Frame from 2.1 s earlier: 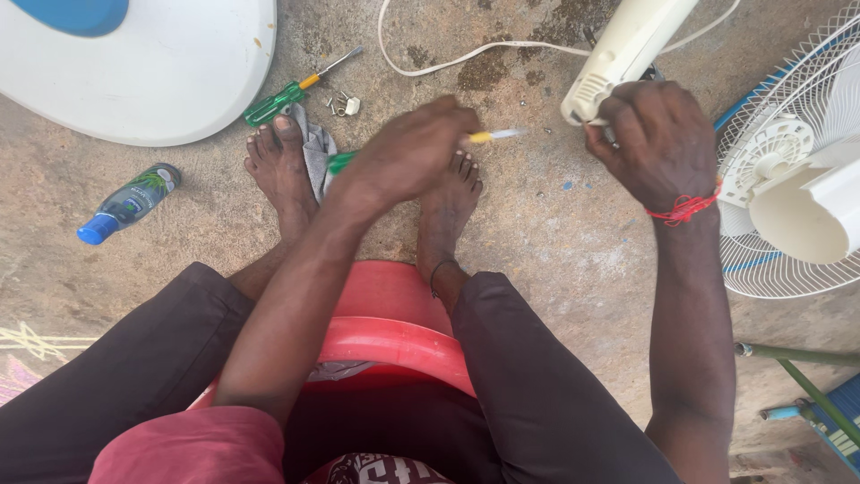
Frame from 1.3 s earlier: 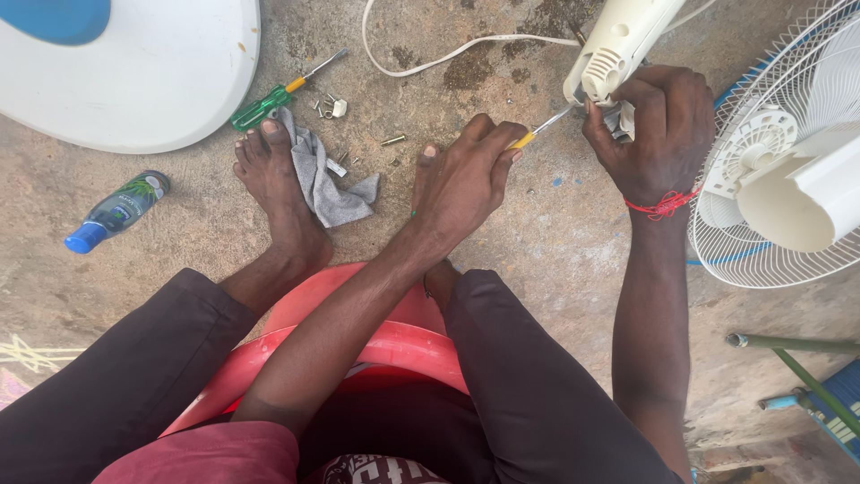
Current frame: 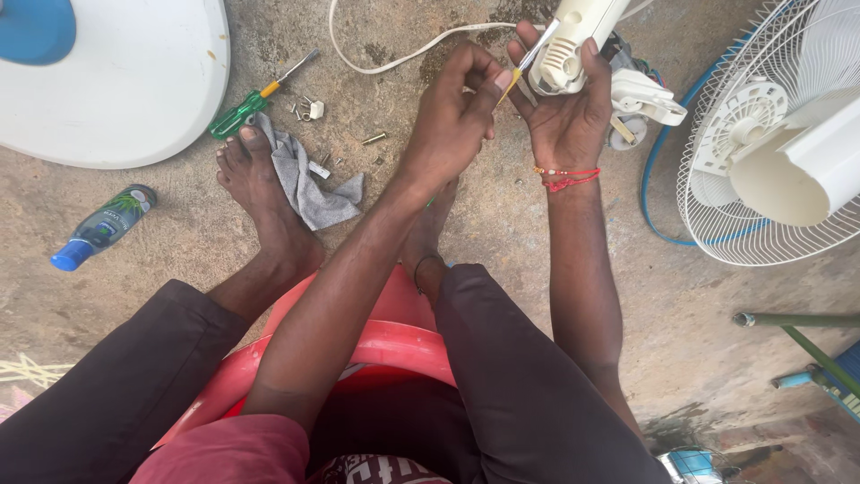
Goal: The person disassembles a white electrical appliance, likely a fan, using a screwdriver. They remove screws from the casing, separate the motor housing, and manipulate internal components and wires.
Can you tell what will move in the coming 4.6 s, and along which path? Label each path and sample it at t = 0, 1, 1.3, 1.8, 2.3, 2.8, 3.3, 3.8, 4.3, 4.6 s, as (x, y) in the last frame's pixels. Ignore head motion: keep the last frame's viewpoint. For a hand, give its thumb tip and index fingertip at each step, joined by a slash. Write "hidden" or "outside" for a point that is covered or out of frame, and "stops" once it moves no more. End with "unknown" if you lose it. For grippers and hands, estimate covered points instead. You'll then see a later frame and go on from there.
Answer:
screwdriver with green handle and yellow shaft: (509, 85) (515, 134) (510, 134) (514, 131) (515, 109) (443, 94) (451, 81) (525, 48) (529, 61) (515, 64)
left hand: (499, 78)/(493, 76) (512, 146)/(502, 144) (511, 145)/(501, 143) (515, 139)/(507, 134) (506, 119)/(504, 117) (498, 80)/(492, 89) (478, 85)/(462, 85) (565, 57)/(544, 32) (563, 66)/(544, 33) (552, 66)/(541, 37)
right hand: (594, 50)/(556, 23) (610, 50)/(549, 28) (606, 50)/(548, 31) (598, 48)/(541, 36) (604, 42)/(542, 36) (596, 43)/(555, 33) (592, 44)/(553, 36) (588, 53)/(546, 39) (589, 61)/(556, 39) (582, 68)/(546, 50)

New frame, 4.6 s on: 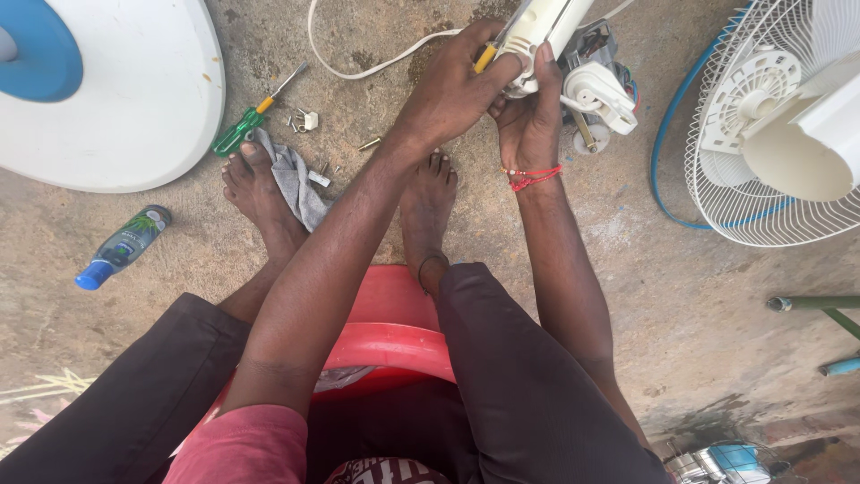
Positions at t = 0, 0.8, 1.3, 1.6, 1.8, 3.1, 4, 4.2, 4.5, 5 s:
screwdriver with green handle and yellow shaft: (484, 59) (471, 68) (469, 66) (449, 88) (434, 97) (477, 136) (462, 135) (458, 146) (464, 163) (432, 148)
cream fan control housing with cord: (540, 34) (532, 42) (524, 34) (515, 38) (510, 41) (479, 65) (468, 65) (456, 69) (454, 82) (427, 76)
left hand: (519, 59)/(510, 29) (504, 70)/(500, 46) (504, 76)/(491, 60) (483, 95)/(481, 75) (475, 105)/(479, 84) (510, 146)/(513, 91) (502, 158)/(488, 60) (498, 176)/(490, 84) (510, 212)/(534, 143) (504, 215)/(531, 98)
right hand: (551, 58)/(518, 41) (536, 65)/(502, 59) (524, 71)/(495, 65) (504, 84)/(490, 72) (497, 95)/(484, 78) (564, 178)/(529, 199) (565, 166)/(516, 185) (588, 189)/(578, 201) (522, 228)/(590, 149) (524, 205)/(571, 162)

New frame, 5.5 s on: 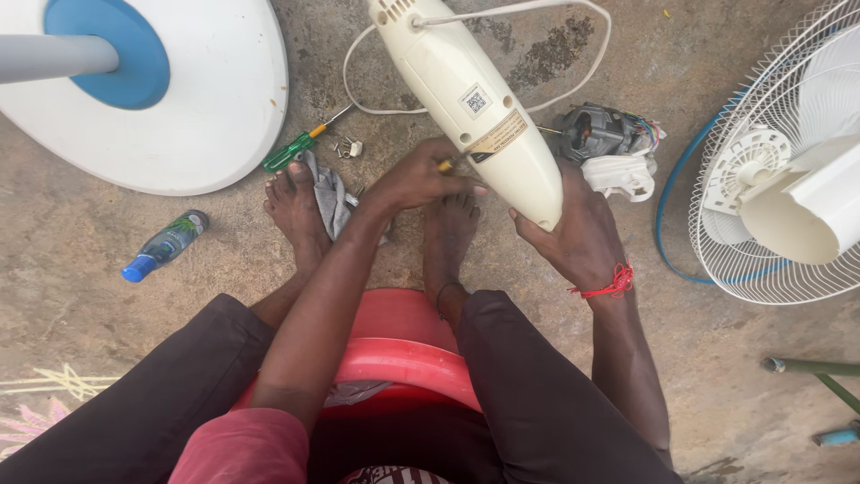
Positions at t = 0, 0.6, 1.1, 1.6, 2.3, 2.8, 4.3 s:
screwdriver with green handle and yellow shaft: (446, 165) (372, 115) (412, 114) (430, 133) (433, 149) (429, 182) (330, 105)
left hand: (482, 195)/(487, 158) (376, 136)/(378, 136) (410, 134)/(423, 125) (438, 150)/(445, 125) (402, 167)/(428, 153) (404, 197)/(413, 180) (341, 131)/(314, 109)
right hand: (514, 213)/(541, 159) (513, 204)/(551, 157) (499, 206)/(538, 140) (452, 194)/(451, 186) (498, 194)/(498, 170) (514, 179)/(520, 156) (481, 178)/(513, 91)

